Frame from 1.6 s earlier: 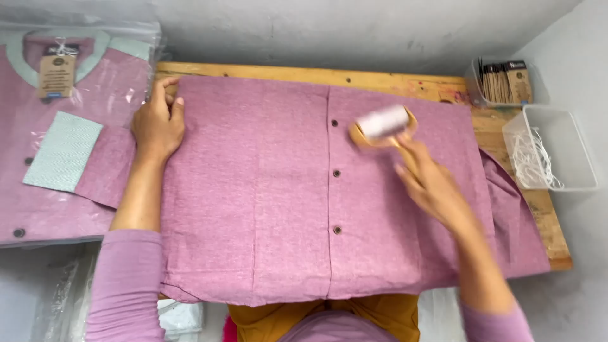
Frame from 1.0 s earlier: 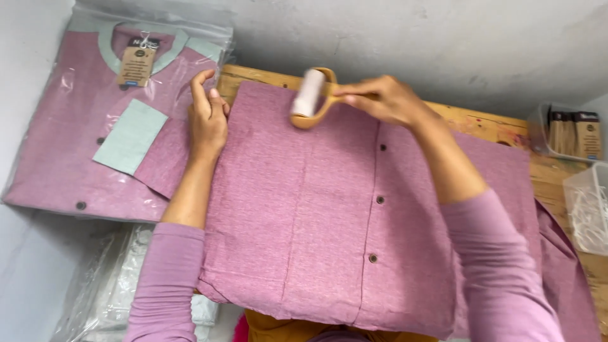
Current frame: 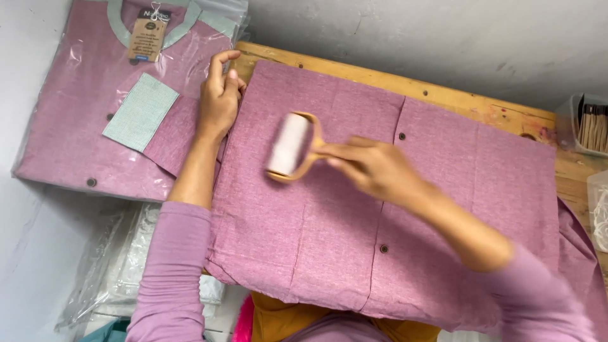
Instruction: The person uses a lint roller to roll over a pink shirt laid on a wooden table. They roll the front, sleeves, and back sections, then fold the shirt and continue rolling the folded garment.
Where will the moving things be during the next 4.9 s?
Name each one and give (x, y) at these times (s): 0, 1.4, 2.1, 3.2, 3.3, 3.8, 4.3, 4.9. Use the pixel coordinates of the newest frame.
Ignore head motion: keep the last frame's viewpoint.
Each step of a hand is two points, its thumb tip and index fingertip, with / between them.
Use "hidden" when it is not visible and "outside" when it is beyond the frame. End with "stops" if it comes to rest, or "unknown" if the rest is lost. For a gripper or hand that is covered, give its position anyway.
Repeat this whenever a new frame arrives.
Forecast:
yellow-handled lint roller: (304, 148) (464, 263) (518, 228) outside outside outside stops
pink button shirt with mint collar and cuffs: (380, 204) (375, 197) (357, 202) (359, 196) (356, 199) (423, 241) (394, 232) outside
left hand: (233, 71)/(239, 55) (250, 98)/(244, 63) (253, 95)/(244, 62) (260, 75)/(247, 68) (258, 76)/(249, 64) (285, 291)/(280, 287) (257, 117)/(241, 98) outside
right hand: (331, 165)/(315, 151) (520, 292)/(492, 273) (554, 257)/(538, 234) outside outside outside (550, 248)/(568, 242) (382, 327)/(356, 301)

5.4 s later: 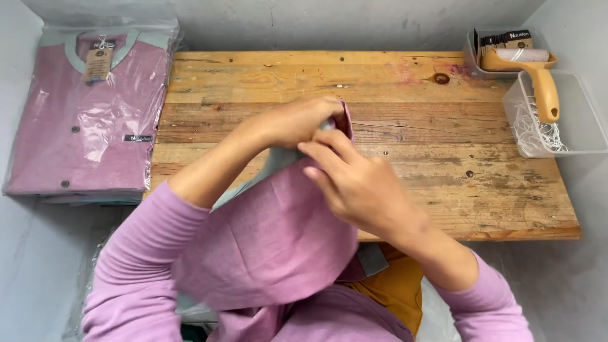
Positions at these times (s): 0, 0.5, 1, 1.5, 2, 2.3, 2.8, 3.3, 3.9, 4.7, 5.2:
yellow-handled lint roller: (528, 66) (528, 66) (528, 66) (528, 66) (528, 66) (528, 66) (433, 63) (227, 110) (278, 102) (332, 105) (318, 94)
pink button shirt with mint collar and cuffs: (275, 242) (268, 212) (254, 190) (236, 173) (255, 153) (256, 160) (248, 167) (245, 170) (233, 161) (236, 166) (237, 165)
left hand: (335, 145)/(341, 135) (310, 108)/(309, 102) (186, 104)/(205, 97) (151, 97)/(160, 89) (214, 79)/(201, 83) (197, 89)/(204, 89) (204, 97)/(198, 84) (196, 91)/(192, 83) (196, 85)/(193, 66) (199, 88)/(194, 76) (199, 91)/(194, 72)
right hand: (309, 169)/(302, 149) (283, 142)/(286, 112) (382, 193)/(415, 215) (485, 171)/(499, 177) (423, 144)/(438, 119) (498, 94)/(493, 89) (451, 83)/(461, 68) (244, 107)/(240, 106) (292, 92)/(285, 91) (349, 98)/(347, 95) (338, 89)/(335, 86)

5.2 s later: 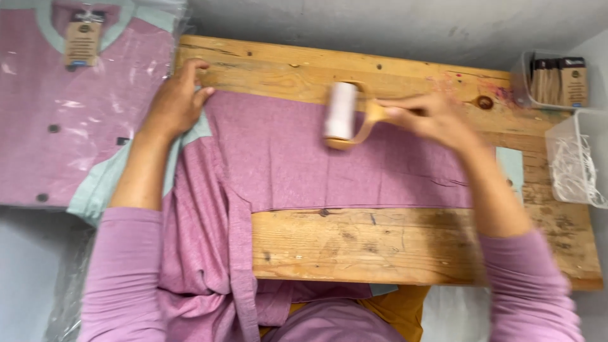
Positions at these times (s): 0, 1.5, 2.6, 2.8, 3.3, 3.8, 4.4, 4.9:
yellow-handled lint roller: (357, 114) (272, 119) (343, 156) (464, 178) (264, 172) (467, 179) (414, 172) (286, 136)
pink button shirt with mint collar and cuffs: (252, 181) (250, 182) (248, 181) (253, 183) (230, 215) (250, 188) stops
left hand: (213, 91)/(208, 67) (198, 95)/(200, 68) (204, 93)/(206, 100) (220, 112)/(211, 107) (235, 202)/(217, 124) (232, 200)/(212, 123) (228, 204)/(214, 123) (230, 209)/(207, 124)
right hand: (386, 116)/(378, 106) (295, 110)/(285, 105) (369, 153)/(358, 144) (505, 184)/(496, 173) (295, 166)/(280, 158) (503, 177)/(493, 168) (450, 178)/(436, 164) (310, 135)/(301, 131)

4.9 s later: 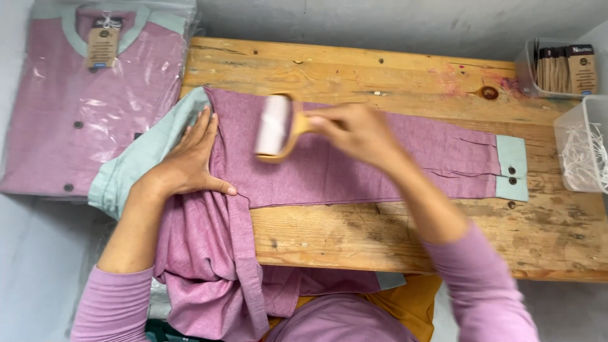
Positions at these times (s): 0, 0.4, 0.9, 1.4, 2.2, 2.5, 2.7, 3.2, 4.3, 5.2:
yellow-handled lint roller: (288, 125) (405, 138) (291, 110) (477, 147) (552, 183) (535, 146) (541, 170) outside outside outside
pink button shirt with mint collar and cuffs: (252, 181) (252, 181) (257, 178) (256, 179) (257, 176) (256, 176) (255, 179) (254, 177) (323, 303) (431, 341)
left hand: (236, 200)/(214, 119) (233, 196)/(222, 117) (233, 196)/(215, 115) (233, 195)/(215, 117) (233, 195)/(224, 119) (234, 168)/(226, 120) (224, 141)/(217, 112) (188, 132)/(158, 125) (147, 272)/(155, 253) (396, 272)/(404, 257)
right hand: (310, 123)/(302, 120) (435, 136)/(427, 141) (313, 112)/(299, 106) (509, 154)/(497, 146) (590, 212)/(583, 187) (537, 169)/(537, 148) (548, 201)/(547, 177) outside (379, 304)/(368, 309) unknown

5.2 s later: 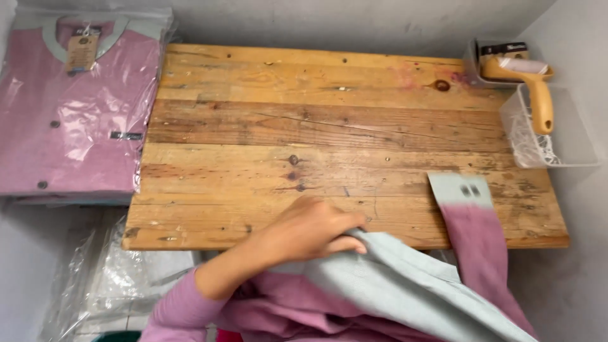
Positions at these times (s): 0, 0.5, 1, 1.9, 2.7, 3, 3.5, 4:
yellow-handled lint roller: (527, 76) (527, 76) (527, 76) (527, 76) (273, 156) (201, 149) (359, 162) (226, 110)
pink button shirt with mint collar and cuffs: (389, 299) (397, 282) (396, 243) (415, 191) (395, 181) (385, 171) (384, 182) (406, 167)
left hand: (357, 240)/(363, 225) (391, 259)/(391, 236) (164, 249)/(159, 250) (198, 135)/(174, 113) (156, 128)/(133, 103) (158, 131)/(136, 109) (154, 125)/(137, 108) (154, 131)/(140, 110)

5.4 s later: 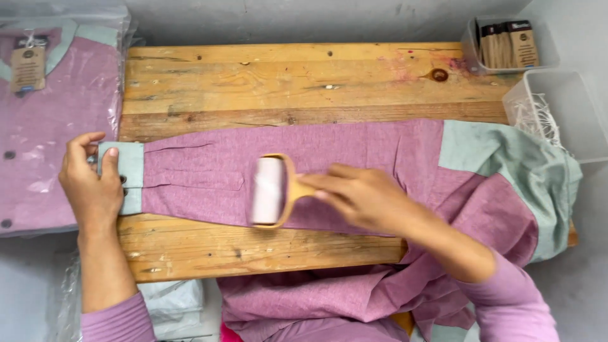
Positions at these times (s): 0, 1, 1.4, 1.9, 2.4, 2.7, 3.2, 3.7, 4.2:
yellow-handled lint roller: (283, 190) (232, 191) (404, 206) (343, 178) (307, 158) (376, 149) (354, 126) (372, 161) (311, 153)
pink button shirt with mint collar and cuffs: (423, 195) (403, 193) (416, 190) (419, 223) (408, 218) (409, 210) (403, 212) (407, 207) (402, 209)
left hand: (109, 152)/(98, 137) (100, 152)/(81, 131) (84, 158)/(71, 136) (79, 157)/(57, 135) (105, 153)/(89, 140) (94, 154)/(74, 140) (89, 154)/(68, 144) (88, 155)/(65, 144) (81, 158)/(52, 144)
right hand: (324, 195)/(304, 177) (269, 196)/(252, 184) (441, 216)/(420, 194) (377, 180)/(361, 165) (342, 155)/(328, 142) (414, 150)/(401, 135) (391, 130)/(381, 120) (406, 163)/(393, 147) (343, 156)/(330, 143)

